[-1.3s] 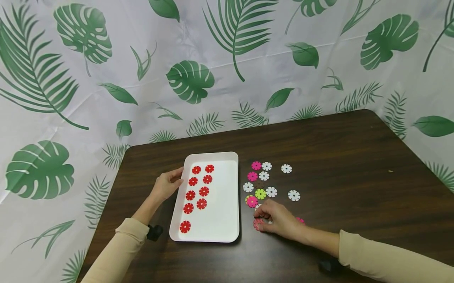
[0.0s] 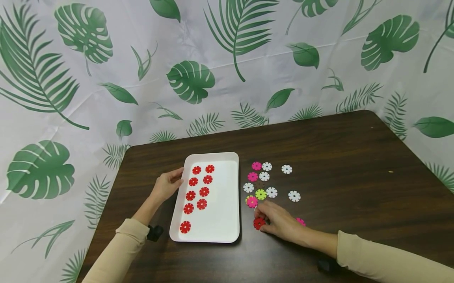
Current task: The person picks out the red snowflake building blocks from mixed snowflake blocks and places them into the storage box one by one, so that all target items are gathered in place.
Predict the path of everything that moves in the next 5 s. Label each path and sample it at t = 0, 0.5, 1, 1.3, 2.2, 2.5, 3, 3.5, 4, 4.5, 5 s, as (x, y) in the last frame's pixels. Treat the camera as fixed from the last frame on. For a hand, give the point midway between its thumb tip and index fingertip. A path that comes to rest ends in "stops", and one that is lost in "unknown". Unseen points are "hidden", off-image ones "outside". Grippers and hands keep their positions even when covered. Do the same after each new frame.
red snowflake building block: (260, 224) (259, 224) (259, 222) (257, 217) (234, 197) (225, 196) (212, 199) (205, 209) (202, 215) (200, 218) (199, 219)
right hand: (261, 224) (260, 222) (260, 220) (258, 214) (235, 195) (227, 194) (214, 197) (206, 207) (203, 212) (201, 215) (200, 217)

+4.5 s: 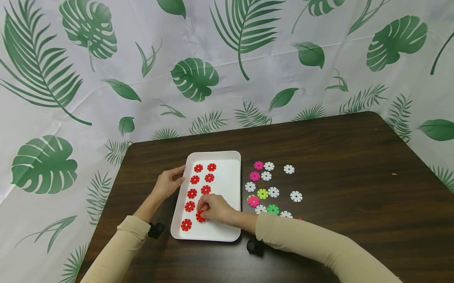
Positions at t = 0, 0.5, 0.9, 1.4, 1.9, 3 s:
right hand: (202, 213) (201, 215) (201, 216) (201, 216) (200, 216) (211, 201)

